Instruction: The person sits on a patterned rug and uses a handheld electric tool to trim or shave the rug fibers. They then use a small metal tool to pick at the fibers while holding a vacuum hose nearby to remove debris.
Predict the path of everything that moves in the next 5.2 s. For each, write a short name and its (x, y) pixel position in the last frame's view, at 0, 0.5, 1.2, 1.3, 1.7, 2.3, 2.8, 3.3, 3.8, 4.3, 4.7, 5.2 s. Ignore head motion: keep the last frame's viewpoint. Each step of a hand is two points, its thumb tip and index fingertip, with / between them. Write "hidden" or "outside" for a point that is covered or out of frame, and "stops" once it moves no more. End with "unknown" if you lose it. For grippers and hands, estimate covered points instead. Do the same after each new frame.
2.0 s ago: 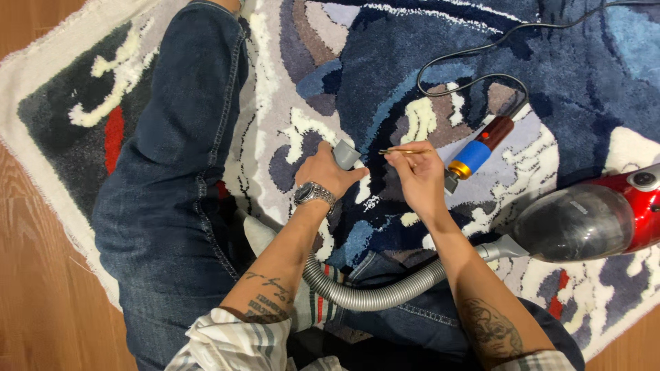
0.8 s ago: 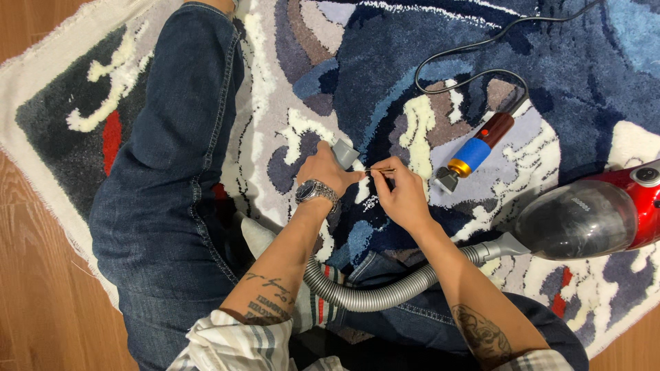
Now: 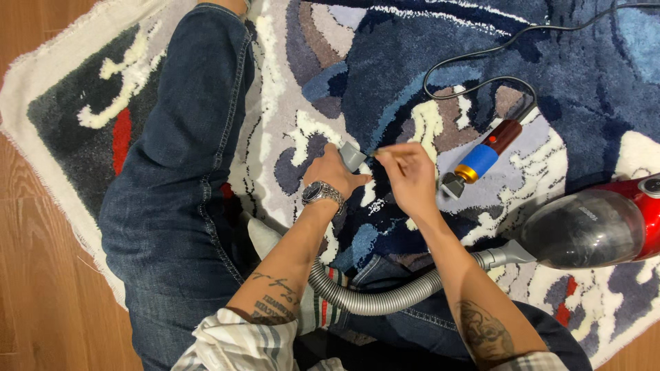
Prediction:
small metal tweezers: (392, 156) (386, 173) (394, 160) (392, 168) (388, 170) (409, 167) (381, 169) (412, 152) (399, 158) (401, 166) (403, 172) (414, 157)
grey ribbed vacuum hose with nozzle: (336, 296) (336, 296) (336, 295) (337, 296) (337, 295) (339, 295) (338, 295) (338, 296) (336, 292) (329, 280) (327, 272) (323, 271)
left hand: (367, 177)/(334, 158) (367, 176)/(335, 160) (367, 176)/(335, 159) (366, 176)/(335, 159) (367, 176)/(336, 159) (367, 176)/(336, 159) (368, 175)/(336, 159) (368, 175)/(336, 158) (381, 183)/(359, 164) (375, 165)/(354, 169) (380, 154)/(362, 161) (377, 161)/(349, 169)
right hand: (380, 153)/(386, 150) (381, 175)/(381, 172) (383, 161)/(386, 156) (383, 170)/(387, 165) (383, 172)/(384, 168) (398, 167)/(400, 167) (377, 173)/(376, 169) (397, 150)/(395, 153) (386, 159)/(379, 161) (415, 167)/(398, 163) (418, 154)/(402, 157) (414, 156)/(408, 154)

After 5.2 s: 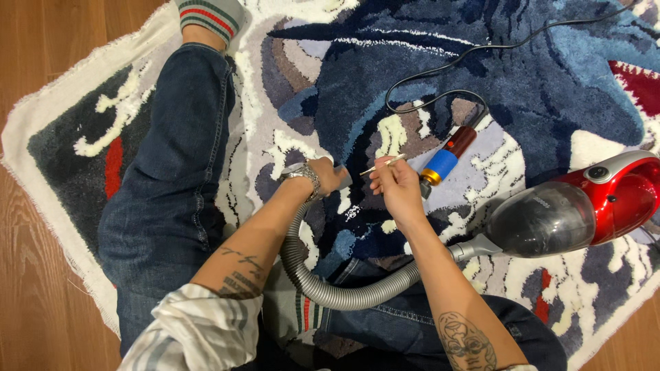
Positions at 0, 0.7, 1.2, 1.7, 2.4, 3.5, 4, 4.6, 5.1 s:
small metal tweezers: (382, 165) (359, 175) (356, 176) (378, 168) (381, 164) (366, 177) (356, 182) (371, 166) (362, 177)
grey ribbed vacuum hose with nozzle: (305, 280) (292, 288) (297, 294) (316, 296) stops
left hand: (349, 172)/(326, 182) (316, 167)/(306, 193) (321, 172)/(307, 180) (343, 179)/(315, 171) (346, 171)/(309, 164) (343, 185)/(311, 168) stops
right hand: (380, 164)/(376, 163) (359, 174)/(355, 172) (352, 178)/(348, 173) (374, 169)/(370, 163) (376, 164)/(372, 160) (361, 178)/(360, 174) (355, 184)/(352, 180) (367, 166)/(365, 164) (357, 179)/(357, 175)

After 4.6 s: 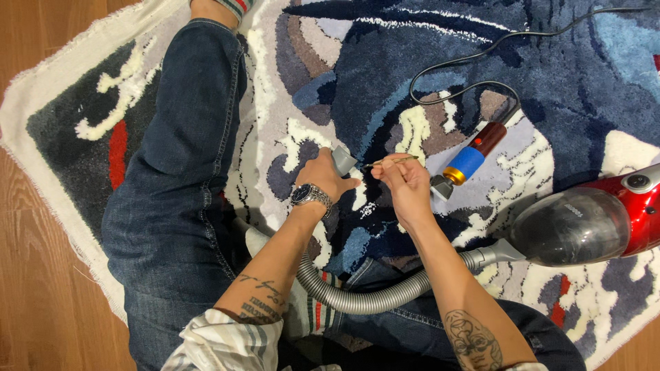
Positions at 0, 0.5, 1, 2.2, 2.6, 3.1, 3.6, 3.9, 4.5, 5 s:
small metal tweezers: (391, 162) (381, 174) (376, 178) (379, 175) (380, 172) (386, 152) (384, 172) (381, 175) (378, 175) (393, 151)
right hand: (386, 161)/(384, 160) (376, 175)/(375, 171) (372, 181)/(369, 176) (374, 177)/(373, 172) (377, 173)/(375, 171) (379, 154)/(379, 147) (378, 174)/(378, 170) (377, 177)/(373, 172) (376, 173)/(372, 172) (385, 150)/(383, 146)

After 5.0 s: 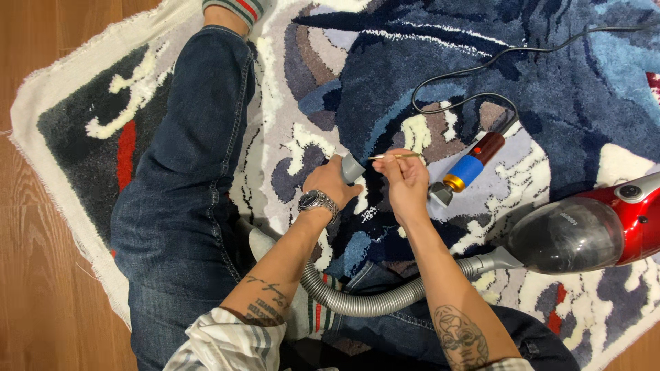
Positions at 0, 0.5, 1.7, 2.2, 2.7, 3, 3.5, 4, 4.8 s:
small metal tweezers: (396, 157) (386, 178) (383, 178) (381, 181) (378, 180) (378, 180) (391, 174) (392, 162) (381, 186)
right hand: (388, 156)/(386, 152) (384, 180)/(382, 177) (380, 179)/(376, 176) (376, 182)/(372, 179) (374, 182)/(370, 178) (374, 182)/(371, 178) (386, 174)/(383, 171) (386, 162)/(386, 158) (378, 187)/(374, 183)

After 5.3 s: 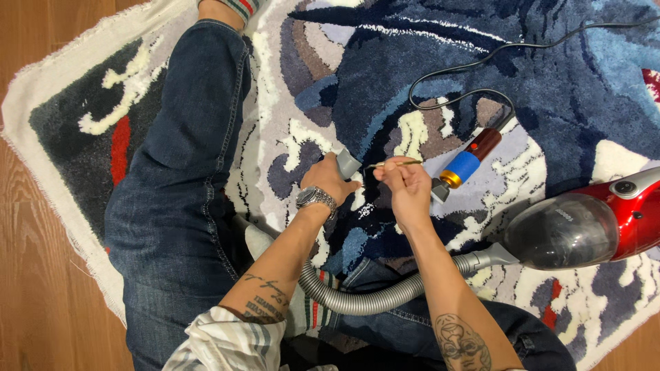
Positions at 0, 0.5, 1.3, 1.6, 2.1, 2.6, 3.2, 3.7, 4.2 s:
small metal tweezers: (395, 164) (381, 179) (396, 159) (385, 175) (378, 179) (393, 157) (378, 177) (398, 162) (381, 177)
right hand: (390, 163)/(386, 159) (377, 180)/(376, 176) (391, 159)/(390, 153) (378, 175)/(377, 170) (376, 181)/(372, 178) (388, 156)/(386, 154) (375, 180)/(372, 175) (396, 161)/(395, 158) (377, 179)/(377, 173)

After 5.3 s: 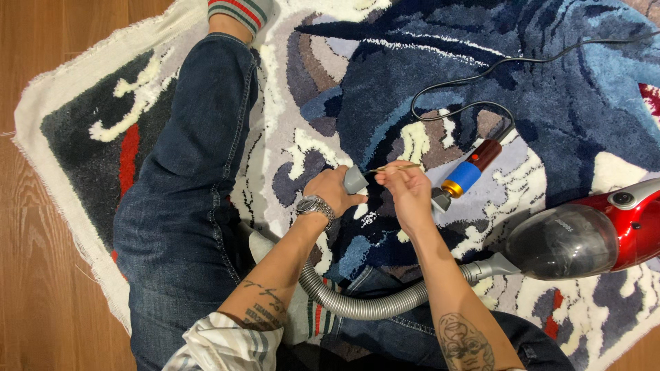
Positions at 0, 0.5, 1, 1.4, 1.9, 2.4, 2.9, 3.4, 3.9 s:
small metal tweezers: (393, 168) (384, 185) (395, 175) (389, 166) (388, 188) (383, 189) (383, 188) (403, 168) (383, 190)
right hand: (390, 167)/(388, 164) (381, 189)/(379, 183) (388, 175)/(386, 173) (383, 165)/(382, 160) (383, 189)/(383, 184) (381, 191)/(378, 187) (382, 188)/(378, 186) (401, 166)/(401, 164) (381, 190)/(380, 186)

